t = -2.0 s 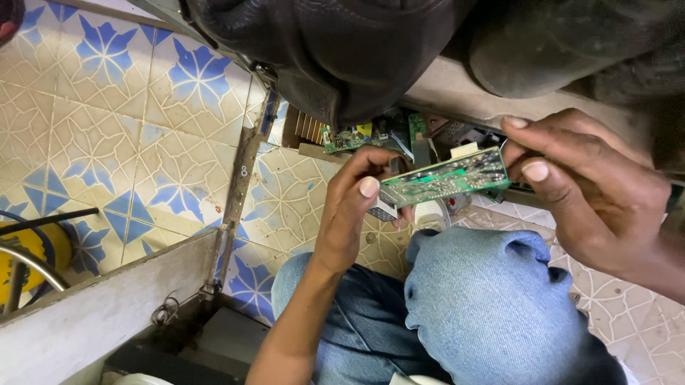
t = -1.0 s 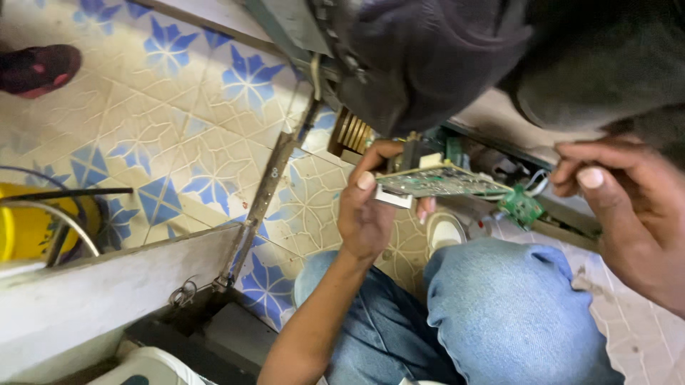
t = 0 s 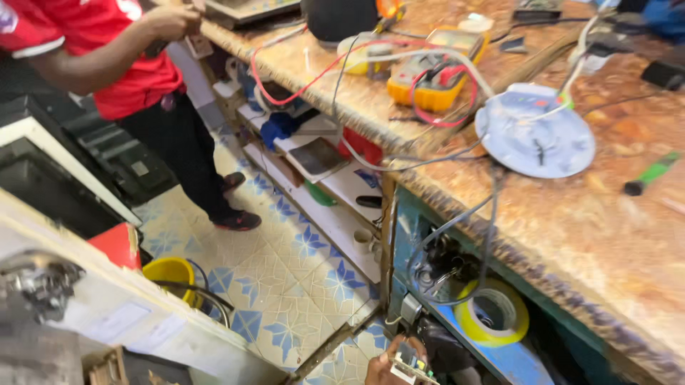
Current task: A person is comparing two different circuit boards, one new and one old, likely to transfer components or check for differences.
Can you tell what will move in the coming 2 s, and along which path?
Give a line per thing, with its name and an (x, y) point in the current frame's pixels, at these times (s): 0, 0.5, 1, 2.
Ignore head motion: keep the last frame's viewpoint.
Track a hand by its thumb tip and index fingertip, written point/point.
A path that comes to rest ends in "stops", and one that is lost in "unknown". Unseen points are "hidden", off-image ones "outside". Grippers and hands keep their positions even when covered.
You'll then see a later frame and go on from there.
green circuit board with digit display: (413, 366) (404, 316) (394, 261) (550, 172)

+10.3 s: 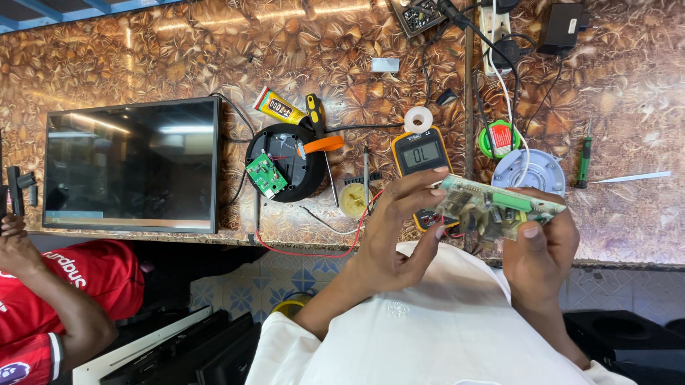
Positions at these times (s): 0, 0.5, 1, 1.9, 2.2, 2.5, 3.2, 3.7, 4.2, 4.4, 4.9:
green circuit board with digit display: (497, 205) (482, 220) (455, 227) (441, 221) (439, 221) (435, 221) (466, 203) (444, 221) (438, 225) (432, 218) (408, 200)
left hand: (439, 223)/(440, 197) (430, 214)/(433, 200) (413, 212)/(411, 210) (408, 206)/(402, 204) (410, 205)/(401, 203) (401, 196)/(394, 194) (426, 189)/(420, 181) (420, 195)/(415, 190) (416, 197)/(411, 187) (409, 189)/(421, 164) (385, 189)/(405, 159)
right hand: (529, 225)/(522, 192) (492, 248)/(499, 217) (453, 254)/(462, 243) (441, 250)/(432, 246) (439, 246)/(430, 241) (435, 250)/(426, 244) (474, 228)/(481, 200) (435, 251)/(443, 235) (423, 249)/(421, 241) (421, 239)/(415, 231) (470, 236)/(456, 185)

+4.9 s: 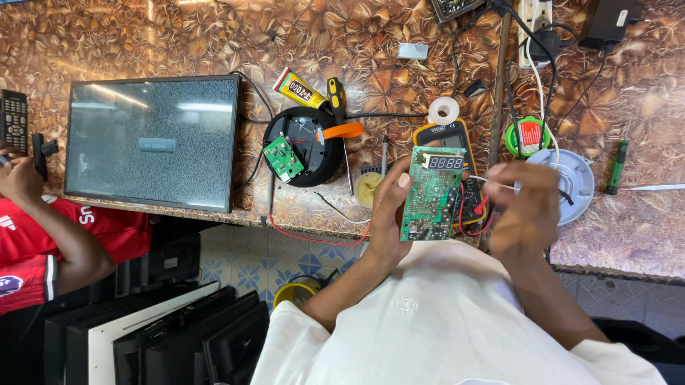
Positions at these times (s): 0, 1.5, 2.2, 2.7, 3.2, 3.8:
green circuit board with digit display: (432, 194) (443, 198) (532, 240) (419, 192) (406, 187) (408, 186)
soldering iron: (499, 4) (548, 46) (557, 84) (567, 126) (482, 237) (466, 235)
left hand: (409, 180)/(432, 149) (426, 185)/(427, 171) (531, 237)/(554, 220) (398, 175)/(407, 164) (378, 182)/(385, 166) (380, 185)/(386, 168)
right hand: (498, 235)/(486, 181) (579, 61)/(585, 55) unknown

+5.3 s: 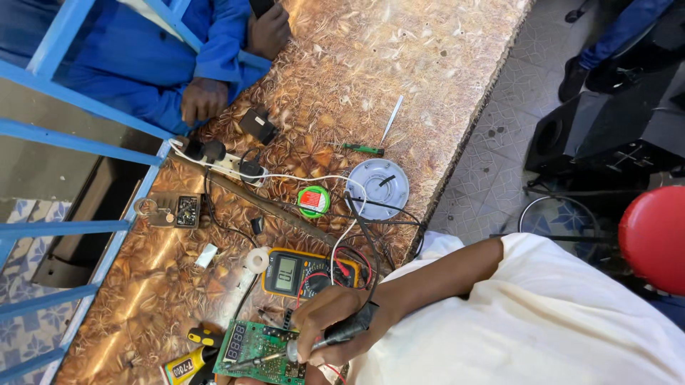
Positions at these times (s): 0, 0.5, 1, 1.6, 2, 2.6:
green circuit board with digit display: hidden hidden hidden (277, 336) (274, 353) (267, 357)
soldering iron: (300, 348) (297, 331) (258, 336) (290, 304) (357, 307) (336, 317)
right hand: (315, 359)/(302, 360) (315, 346)/(298, 339) (287, 366)/(264, 353) (315, 347)/(293, 317) (366, 299)/(349, 311) (337, 323)/(351, 315)

